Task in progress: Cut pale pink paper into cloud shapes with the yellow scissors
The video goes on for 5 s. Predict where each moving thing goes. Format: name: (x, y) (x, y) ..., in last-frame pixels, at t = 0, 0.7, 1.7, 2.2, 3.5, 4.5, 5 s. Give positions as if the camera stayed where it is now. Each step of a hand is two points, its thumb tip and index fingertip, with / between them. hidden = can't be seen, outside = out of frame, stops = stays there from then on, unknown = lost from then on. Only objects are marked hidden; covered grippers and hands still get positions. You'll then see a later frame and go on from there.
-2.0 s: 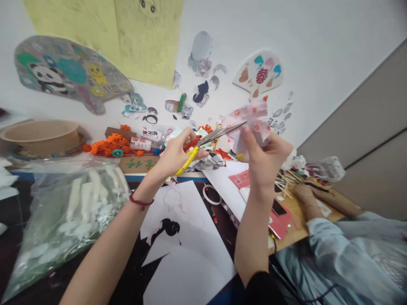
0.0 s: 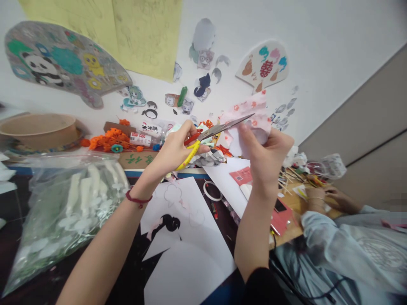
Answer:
right hand: (242, 127)/(253, 147) (239, 129)/(244, 144) (240, 130)/(251, 149) (240, 131)/(254, 151) (238, 132)/(248, 149) (245, 127)/(251, 144) (241, 129)/(244, 143)

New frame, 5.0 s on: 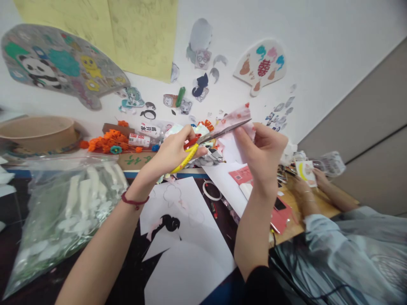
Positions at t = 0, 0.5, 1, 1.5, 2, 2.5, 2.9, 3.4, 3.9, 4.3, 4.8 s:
yellow and red handled scissors: (203, 140) (203, 139) (202, 139) (202, 139) (203, 141) (202, 142) (202, 141) (202, 142) (202, 142) (203, 141) (193, 134)
pale pink patterned piece with paper template: (237, 129) (235, 128) (236, 130) (236, 133) (235, 134) (232, 137) (231, 137) (229, 138) (229, 139) (227, 141) (231, 140)
left hand: (203, 150)/(190, 144) (206, 151)/(190, 144) (207, 151)/(187, 143) (204, 151)/(189, 144) (202, 151)/(190, 145) (206, 153)/(190, 145) (205, 153)/(189, 147) (203, 152)/(191, 146) (203, 152)/(191, 146) (206, 152)/(191, 146) (200, 142)/(187, 143)
right hand: (238, 129)/(241, 143) (237, 129)/(240, 144) (240, 130)/(242, 142) (240, 131)/(248, 147) (238, 131)/(248, 151) (237, 133)/(244, 149) (237, 133)/(241, 150) (232, 134)/(239, 150) (231, 135)/(239, 151) (229, 134)/(240, 152) (231, 135)/(245, 152)

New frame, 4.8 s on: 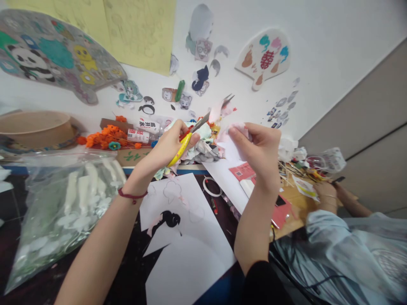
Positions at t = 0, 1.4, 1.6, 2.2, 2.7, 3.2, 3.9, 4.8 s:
yellow and red handled scissors: (193, 130) (206, 152) (206, 153) (207, 147) (186, 107) (189, 109) (182, 100) (175, 110)
pale pink patterned piece with paper template: (233, 136) (243, 163) (243, 166) (242, 164) (223, 157) (206, 138) (202, 131) (203, 132)
left hand: (200, 138)/(187, 138) (190, 149)/(196, 143) (200, 155)/(199, 143) (195, 152)/(193, 144) (197, 112)/(189, 128) (207, 126)/(181, 122) (203, 121)/(171, 114) (193, 122)/(168, 124)
right hand: (232, 129)/(247, 147) (241, 155)/(258, 168) (240, 157)/(251, 168) (237, 155)/(247, 168) (221, 151)/(230, 162) (206, 128)/(206, 134) (207, 129)/(206, 127) (199, 126)/(198, 128)

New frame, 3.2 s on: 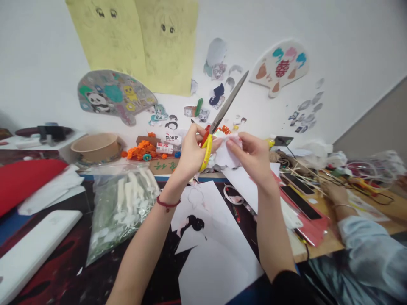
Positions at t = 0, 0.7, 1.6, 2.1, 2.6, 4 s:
yellow and red handled scissors: (213, 128) (209, 122) (201, 129) (181, 183) (192, 197) (190, 195)
pale pink patterned piece with paper template: (228, 150) (225, 145) (224, 145) (217, 183) (221, 183) (211, 188)
left hand: (229, 140)/(207, 138) (226, 137)/(200, 133) (216, 137)/(195, 140) (182, 198)/(170, 188) (195, 205)/(184, 198) (191, 203)/(180, 198)
right hand: (228, 142)/(227, 146) (229, 143)/(227, 140) (221, 140)/(219, 141) (215, 177)/(218, 182) (220, 181)/(222, 187) (210, 183)/(210, 185)

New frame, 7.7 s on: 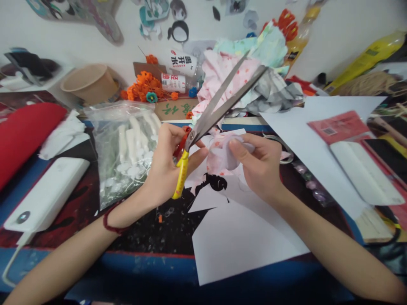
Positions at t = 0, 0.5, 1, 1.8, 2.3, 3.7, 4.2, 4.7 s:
yellow and red handled scissors: (193, 138) (200, 138) (195, 138) (200, 147) (202, 151) (209, 156) stops
pale pink patterned piece with paper template: (223, 154) (217, 161) (229, 152) (241, 148) (238, 148) (231, 155) stops
left hand: (208, 151)/(187, 145) (213, 153)/(190, 143) (205, 161)/(186, 142) unknown
right hand: (231, 142)/(224, 148) (213, 153)/(214, 161) (233, 138)/(232, 136) (244, 135)/(244, 133) (242, 140)/(239, 137) (237, 142)/(237, 142) stops

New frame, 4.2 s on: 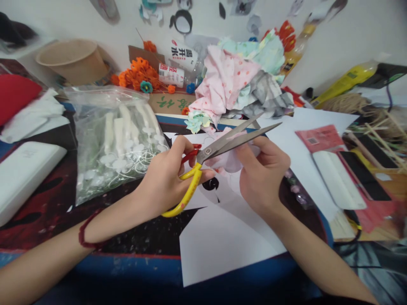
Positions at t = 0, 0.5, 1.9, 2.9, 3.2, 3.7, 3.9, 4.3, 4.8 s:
left hand: (208, 171)/(191, 159) (202, 171)/(190, 154) (207, 170)/(188, 159) (199, 173)/(183, 156) (196, 176)/(185, 153) (197, 177)/(187, 158) (198, 177)/(188, 157) (197, 177)/(186, 158) (197, 176)/(185, 155)
right hand: (236, 142)/(235, 141) (236, 142)/(237, 139) (239, 143)/(243, 139) (241, 143)/(244, 140) (240, 146)/(243, 139) (239, 147)/(246, 140) (239, 147)/(239, 143) (237, 147)/(240, 140) (240, 144)/(241, 139)

